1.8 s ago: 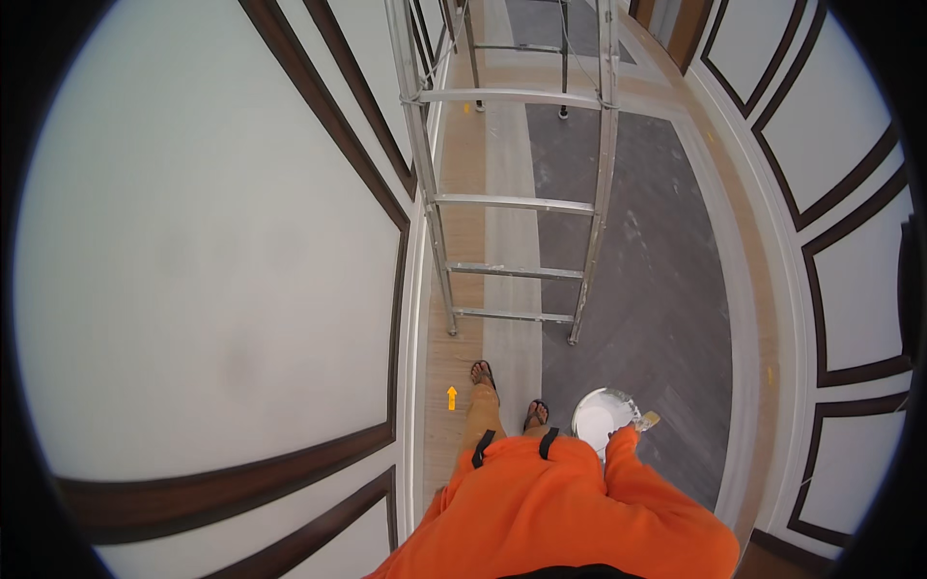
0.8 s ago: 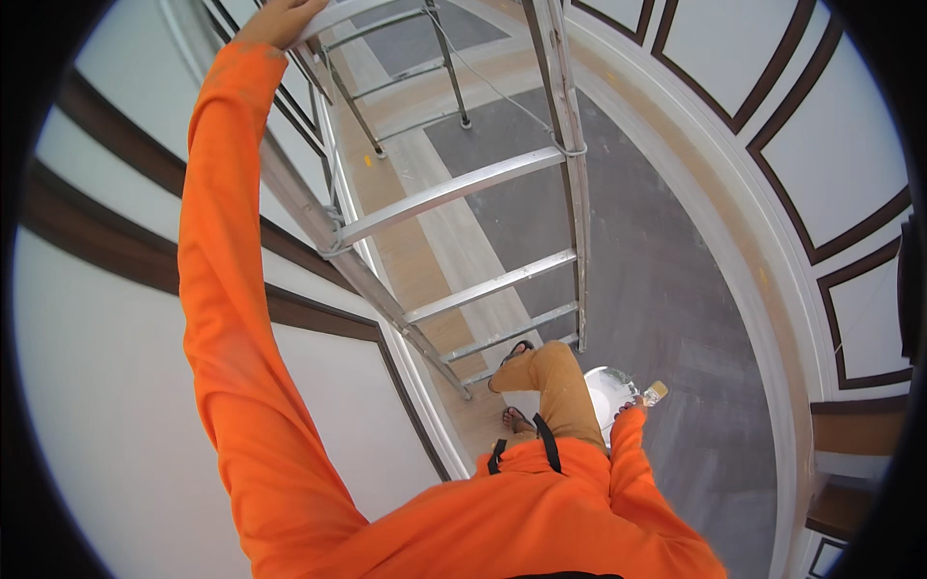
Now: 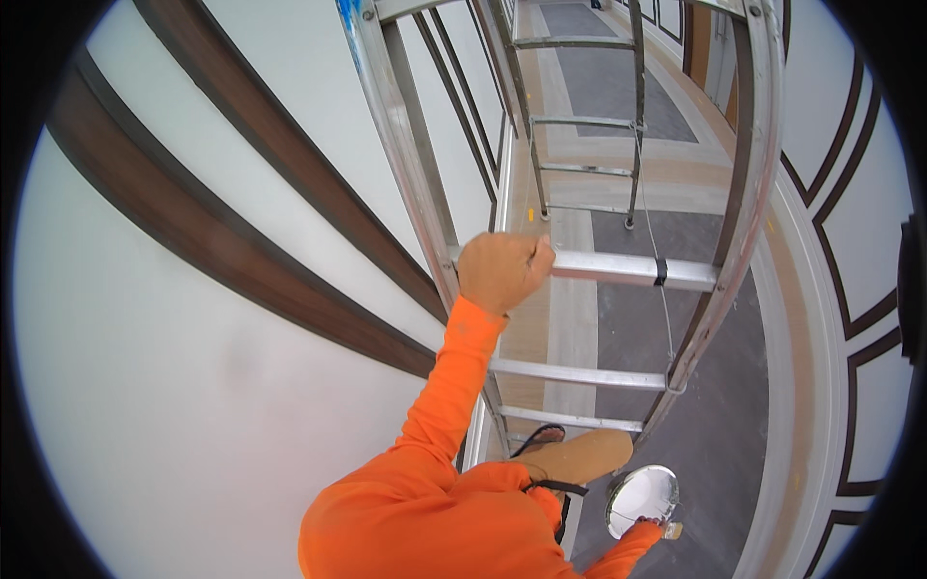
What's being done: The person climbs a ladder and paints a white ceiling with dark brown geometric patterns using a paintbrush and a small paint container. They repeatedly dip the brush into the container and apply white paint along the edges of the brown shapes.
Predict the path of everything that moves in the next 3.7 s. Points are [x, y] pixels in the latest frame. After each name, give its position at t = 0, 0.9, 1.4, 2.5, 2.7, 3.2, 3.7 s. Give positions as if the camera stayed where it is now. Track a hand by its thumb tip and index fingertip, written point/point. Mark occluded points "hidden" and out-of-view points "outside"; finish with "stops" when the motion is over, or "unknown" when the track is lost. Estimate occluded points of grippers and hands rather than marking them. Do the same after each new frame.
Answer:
small green bucket of white paint: [643, 501] [693, 541] [719, 491] [770, 335] [774, 299] hidden hidden
wooden paintbrush with red-tipped handle: [666, 530] [740, 567] [775, 517] hidden hidden hidden hidden
left hand: [546, 242]/[535, 262] [574, 308]/[551, 292] [559, 312]/[550, 298] unknown
right hand: [667, 516]/[661, 516] [732, 550]/[722, 551] [771, 507]/[765, 512] [822, 362]/[833, 351] [825, 356]/[837, 348] unknown

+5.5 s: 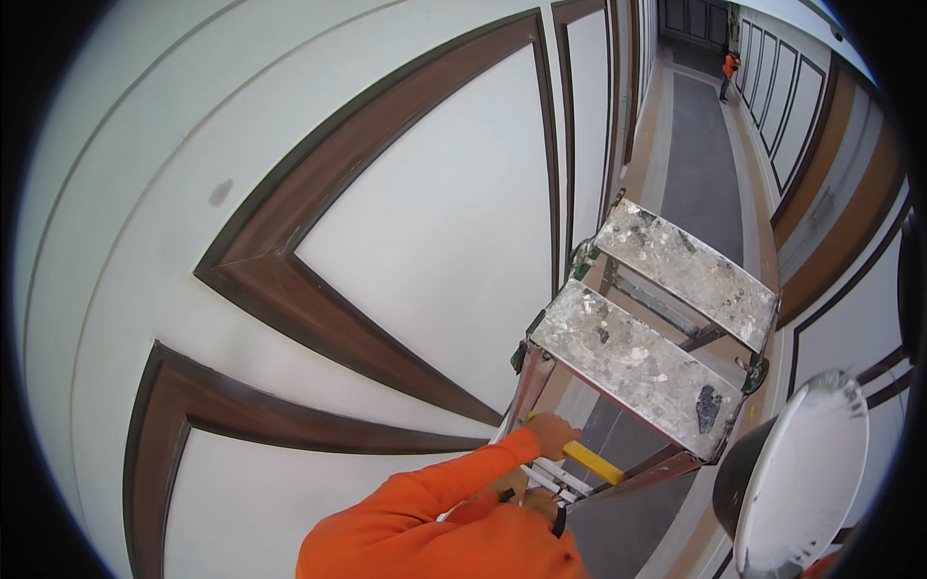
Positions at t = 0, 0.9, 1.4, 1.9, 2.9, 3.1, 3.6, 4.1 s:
small green bucket of white paint: hidden hidden hidden [375, 409] [395, 503] [394, 501] [397, 485] [423, 462]
wooden paintbrush with red-tipped handle: hidden hidden hidden outside [256, 428] [249, 391] [262, 396] [255, 344]
left hand: [566, 454]/[570, 438] [571, 455]/[571, 444] [577, 450]/[573, 439] [587, 446]/[584, 427] [355, 543]/[347, 473] [374, 525]/[368, 494] [367, 499]/[395, 522] [373, 496]/[397, 521]

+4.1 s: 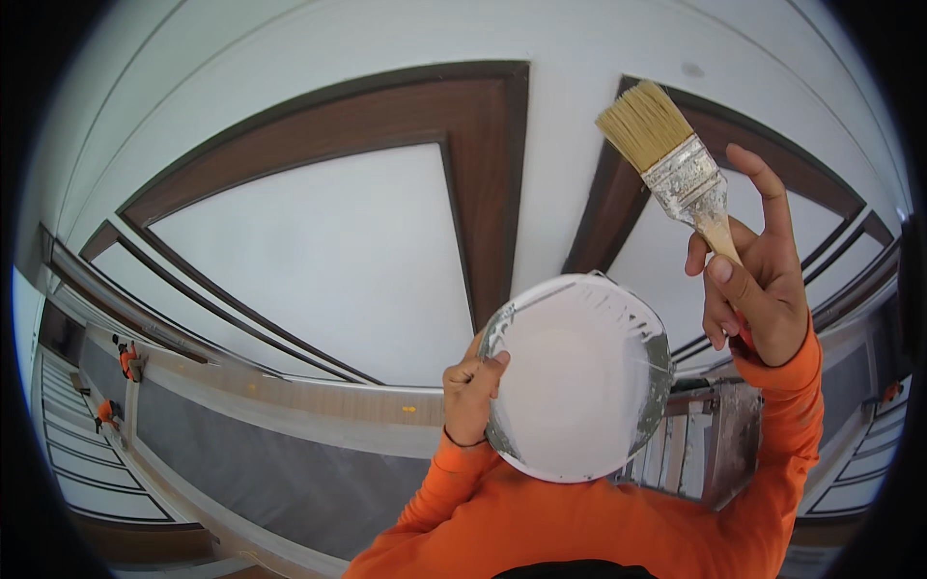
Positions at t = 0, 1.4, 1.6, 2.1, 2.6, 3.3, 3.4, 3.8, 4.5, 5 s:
small green bucket of white paint: [574, 378] [573, 374] [569, 374] [576, 374] [576, 374] [565, 375] [559, 372] [557, 373] [582, 370] [593, 372]
wooden paintbrush with red-tipped handle: [694, 195] [597, 371] [593, 364] [583, 373] [578, 380] [616, 363] [627, 365] [657, 366] [709, 371] [710, 355]
left hand: [499, 357]/[487, 393] [514, 357]/[498, 388] [519, 357]/[502, 387] [521, 358]/[504, 388] [518, 356]/[492, 393] [505, 352]/[484, 387] [501, 353]/[481, 389] [499, 349]/[479, 384] [501, 330]/[485, 362] [511, 322]/[499, 349]
right hand: [715, 255]/[709, 175] [593, 388]/[593, 370] [584, 380]/[589, 365] [577, 386]/[579, 376] [582, 394]/[579, 384] [627, 356]/[629, 347] [644, 349]/[647, 347] [699, 334]/[685, 359] [743, 385]/[742, 357] [741, 392]/[746, 358]

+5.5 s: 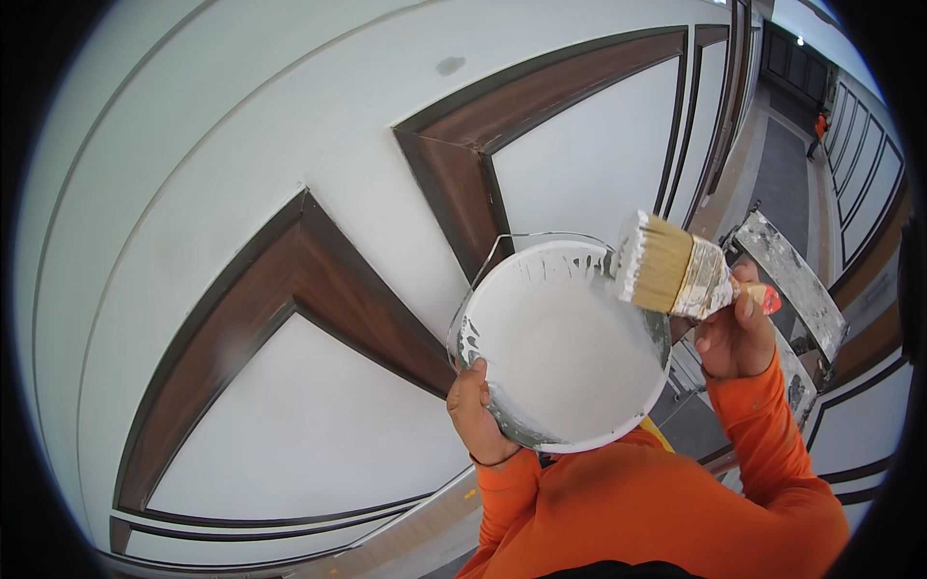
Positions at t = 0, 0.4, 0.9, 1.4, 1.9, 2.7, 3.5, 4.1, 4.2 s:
small green bucket of white paint: [563, 345] [546, 350] [517, 369] [513, 414] [487, 435] [470, 443] stops
wooden paintbrush with red-tipped handle: [702, 281] [654, 294] [629, 126] [540, 78] [536, 80] [442, 142] [567, 58] [564, 56] [573, 52]
left hand: [467, 369]/[480, 387] [451, 381]/[465, 375] [422, 404]/[440, 424] [430, 452]/[443, 476] [417, 481]/[432, 495] [404, 490]/[421, 505] [409, 489]/[423, 501] [408, 490]/[425, 511] [407, 489]/[424, 511]
right hand: [738, 298]/[724, 267] [697, 268]/[681, 269] [674, 151]/[653, 130] [551, 79]/[545, 65] [549, 75]/[541, 64] [433, 140]/[426, 110] [551, 60]/[549, 51] [549, 59]/[548, 41] [554, 55]/[553, 36]

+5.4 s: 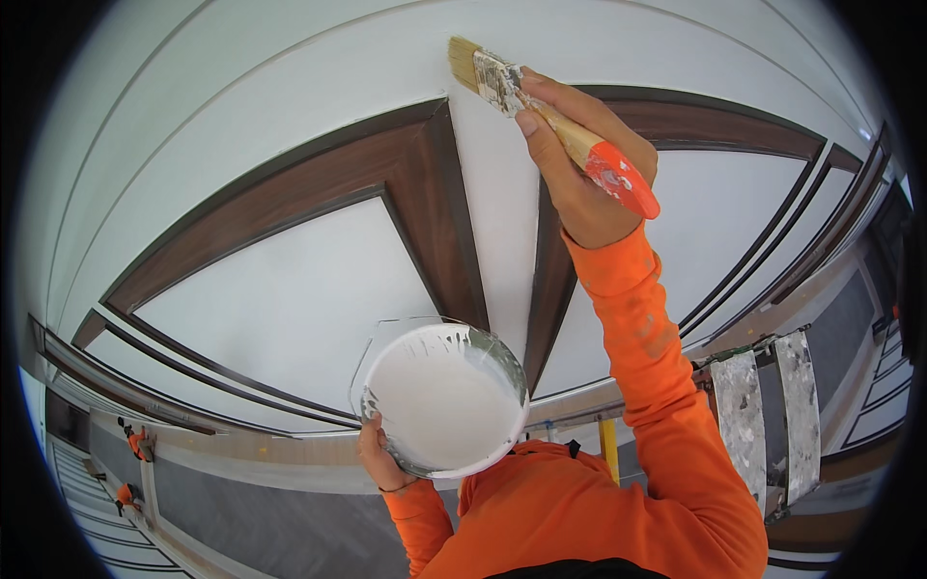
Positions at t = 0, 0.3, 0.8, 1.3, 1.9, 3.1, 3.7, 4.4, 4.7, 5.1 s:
wooden paintbrush with red-tipped handle: [540, 119] [528, 149] [546, 158] [529, 156] [527, 177] [543, 159] [542, 154] [527, 166] [529, 180] [524, 197]
left hand: [370, 416]/[374, 441] [370, 416]/[383, 408] [371, 414]/[384, 400] [365, 417]/[378, 421] [367, 416]/[382, 409] [372, 415]/[384, 418] [373, 416]/[377, 441] [377, 413]/[388, 421] [376, 411]/[384, 432] [379, 418]/[384, 438]
right hand: [529, 122]/[532, 92] [520, 156]/[519, 134] [534, 167]/[534, 144] [519, 161]/[517, 141] [523, 184]/[517, 168] [536, 164]/[532, 144] [531, 157]/[529, 137] [523, 172]/[515, 153] [525, 187]/[518, 167] [524, 205]/[516, 186]

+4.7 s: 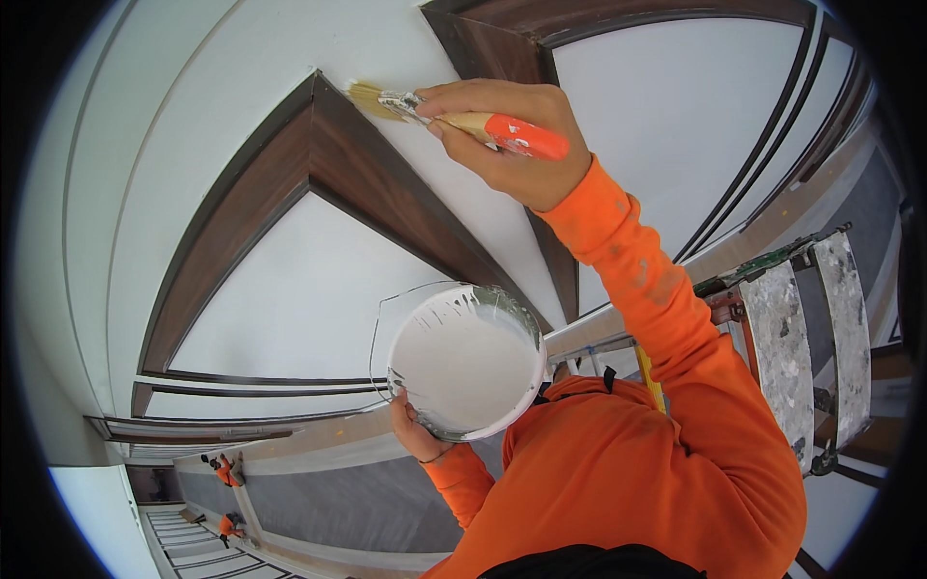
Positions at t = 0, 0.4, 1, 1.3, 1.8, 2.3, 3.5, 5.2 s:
wooden paintbrush with red-tipped handle: [448, 117] [454, 138] [461, 149] [463, 154] [467, 168] [472, 181] [484, 214] [496, 358]
left hand: [396, 389]/[409, 407] [400, 395]/[410, 413] [400, 396]/[413, 381] [400, 396]/[414, 379] [399, 393]/[414, 384] [401, 393]/[414, 383] [401, 397]/[415, 392] [425, 392]/[433, 423]
right hand: [448, 127]/[427, 109] [458, 145]/[439, 128] [462, 157]/[447, 142] [465, 165]/[451, 149] [468, 179]/[454, 162] [469, 191]/[461, 173] [487, 228]/[483, 213] [496, 371]/[510, 361]

